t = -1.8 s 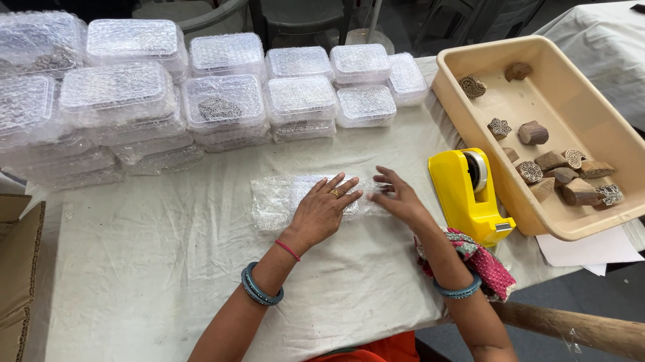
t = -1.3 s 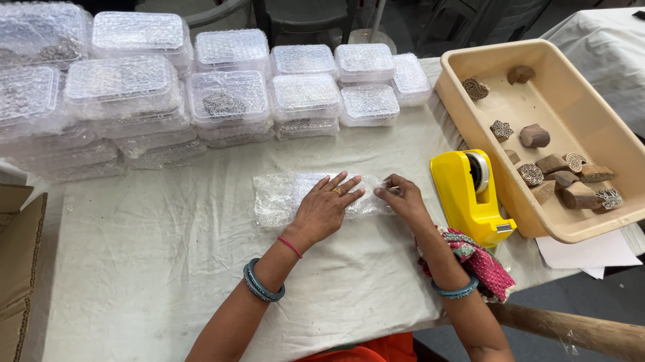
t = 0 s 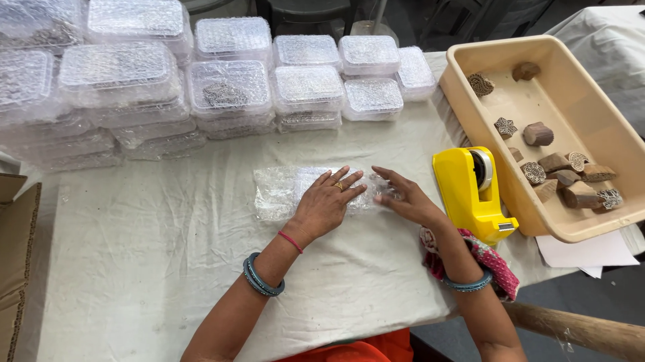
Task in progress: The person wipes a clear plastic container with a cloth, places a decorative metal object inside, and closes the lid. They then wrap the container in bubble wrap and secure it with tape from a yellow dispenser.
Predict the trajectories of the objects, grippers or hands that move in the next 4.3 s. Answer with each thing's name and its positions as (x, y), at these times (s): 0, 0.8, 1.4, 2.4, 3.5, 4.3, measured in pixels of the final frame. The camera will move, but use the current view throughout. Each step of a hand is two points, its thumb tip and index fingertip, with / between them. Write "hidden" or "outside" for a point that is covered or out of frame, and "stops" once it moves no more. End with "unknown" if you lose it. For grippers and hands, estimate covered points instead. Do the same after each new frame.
bubble wrap sheet: (321, 193) (320, 192) (312, 192) (313, 194) (309, 193) (308, 192)
left hand: (343, 200)/(364, 186) (344, 200)/(365, 185) (346, 201)/(352, 165) (343, 187)/(345, 173) (352, 218)/(348, 190) (360, 222)/(347, 187)
right hand: (375, 197)/(374, 170) (373, 184)/(367, 172) (376, 190)/(363, 175) (360, 182)/(354, 175) (352, 188)/(352, 180) (371, 180)/(371, 167)

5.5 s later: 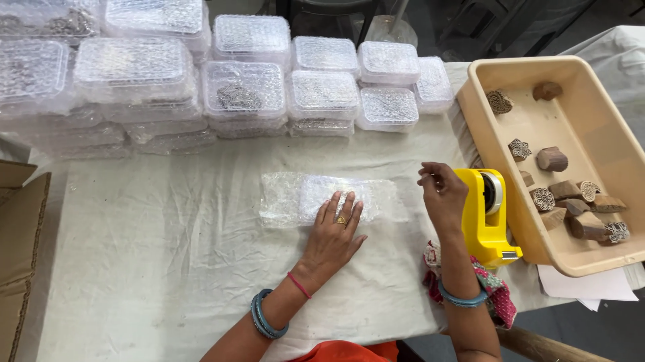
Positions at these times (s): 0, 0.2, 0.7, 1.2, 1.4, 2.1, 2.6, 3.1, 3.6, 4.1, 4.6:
left hand: (366, 236)/(359, 202) (366, 237)/(358, 202) (365, 236)/(358, 203) (365, 235)/(360, 203) (366, 234)/(360, 202) (357, 222)/(361, 201) (354, 221)/(360, 201) (356, 222)/(360, 201) (357, 221)/(361, 201) (357, 221)/(360, 200) (364, 223)/(361, 201)
right hand: (425, 176)/(422, 165) (396, 195)/(399, 178) (391, 196)/(391, 174) (388, 190)/(388, 176) (392, 189)/(391, 178) (404, 197)/(402, 188) (409, 200)/(416, 188) (396, 202)/(397, 194) (409, 203)/(401, 193) (380, 212)/(385, 185) (376, 203)/(381, 194)

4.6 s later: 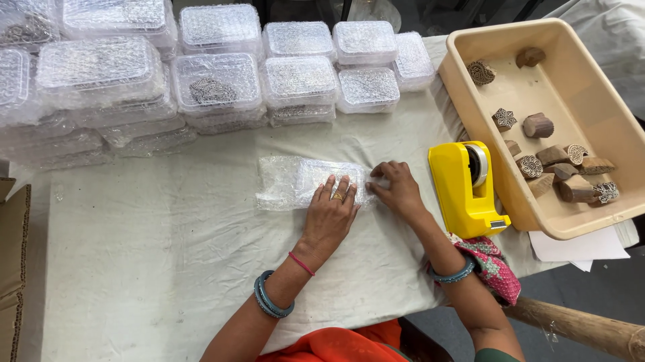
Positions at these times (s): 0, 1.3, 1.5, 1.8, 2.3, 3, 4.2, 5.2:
bubble wrap sheet: (319, 185) (321, 182) (318, 181) (314, 181) (308, 184) (309, 183) (302, 188) (302, 187)
left hand: (358, 206)/(354, 184) (358, 206)/(353, 183) (357, 205)/(353, 184) (352, 208)/(351, 183) (351, 214)/(346, 178) (356, 217)/(344, 181) (351, 226)/(341, 189) (345, 216)/(339, 187)
right hand: (369, 185)/(373, 176) (371, 189)/(372, 167) (369, 185)/(370, 166) (374, 188)/(372, 171) (354, 189)/(350, 180) (365, 192)/(356, 177) (358, 191)/(351, 170) (348, 191)/(345, 174)

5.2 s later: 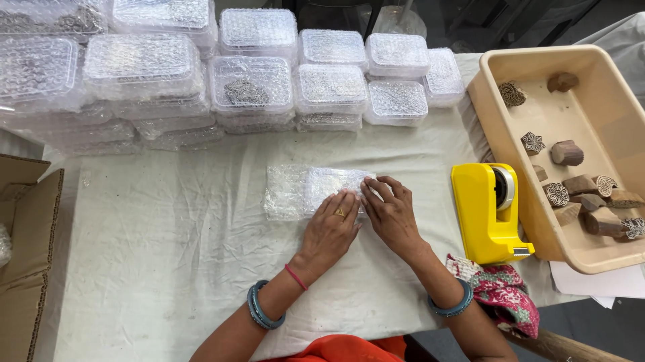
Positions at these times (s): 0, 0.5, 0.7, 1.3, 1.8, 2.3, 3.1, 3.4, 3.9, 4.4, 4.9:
strip of clear tape: hidden hidden hidden hidden (512, 216) (514, 258) (426, 219) (371, 180) (361, 181) (359, 182) (353, 179)
right hand: (364, 202)/(363, 184) (372, 203)/(369, 188) (449, 207)/(451, 192) (520, 234)/(516, 231) (517, 230)/(516, 231) (520, 261)/(519, 262) (435, 216)/(434, 212) (377, 177)/(375, 176) (365, 183)/(365, 176) (362, 184)/(366, 175) (351, 180)/(368, 168)

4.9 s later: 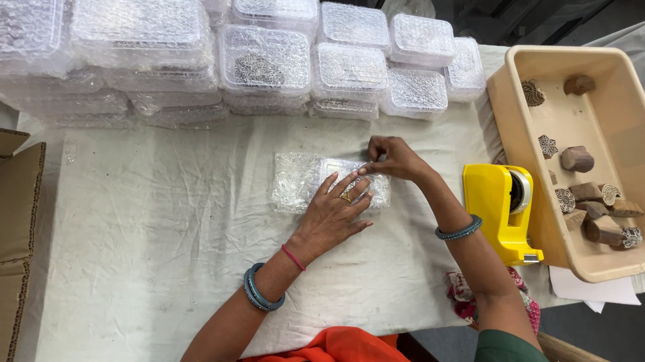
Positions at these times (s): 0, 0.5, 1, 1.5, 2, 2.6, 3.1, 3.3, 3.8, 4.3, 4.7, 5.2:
strip of clear tape: hidden hidden hidden hidden hidden (534, 222) (527, 263) (530, 266) (394, 204) (377, 196) stops
left hand: (372, 225)/(369, 194) (370, 221)/(370, 197) (368, 212)/(368, 194) (368, 214)/(374, 198) (367, 217)/(375, 200) (363, 213)/(373, 201) (360, 212)/(370, 200) (361, 213)/(369, 200) stops
right hand: (361, 172)/(380, 160) (372, 129)/(372, 136) (383, 202)/(378, 191) (400, 200)/(403, 187) (552, 245)/(548, 241) (547, 239)/(540, 240) (530, 267)/(527, 268) (532, 270)/(531, 270) (402, 201)/(403, 199) (381, 194)/(383, 190) (378, 198)/(380, 191) (375, 196)/(380, 187)

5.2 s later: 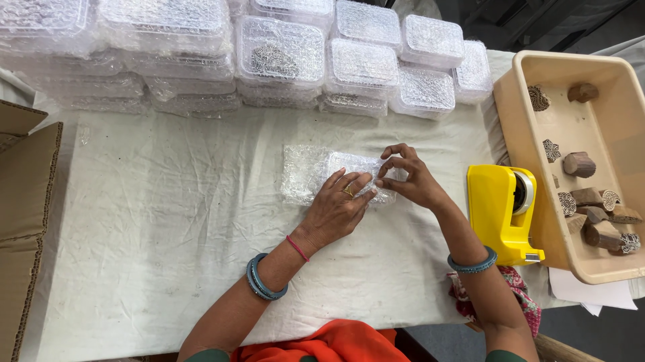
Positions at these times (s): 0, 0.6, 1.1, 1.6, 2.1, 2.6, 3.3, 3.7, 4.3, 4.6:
strip of clear tape: hidden hidden hidden hidden hidden hidden hidden (533, 220) (528, 261) (520, 260)
right hand: (377, 186)/(381, 177) (397, 138)/(396, 134) (381, 196)/(371, 182) (407, 173)/(404, 156) (390, 189)/(384, 180) (385, 181)/(379, 174) (539, 235)/(536, 234) (543, 237)/(540, 240) (529, 263)/(529, 263) (527, 261)/(525, 258)

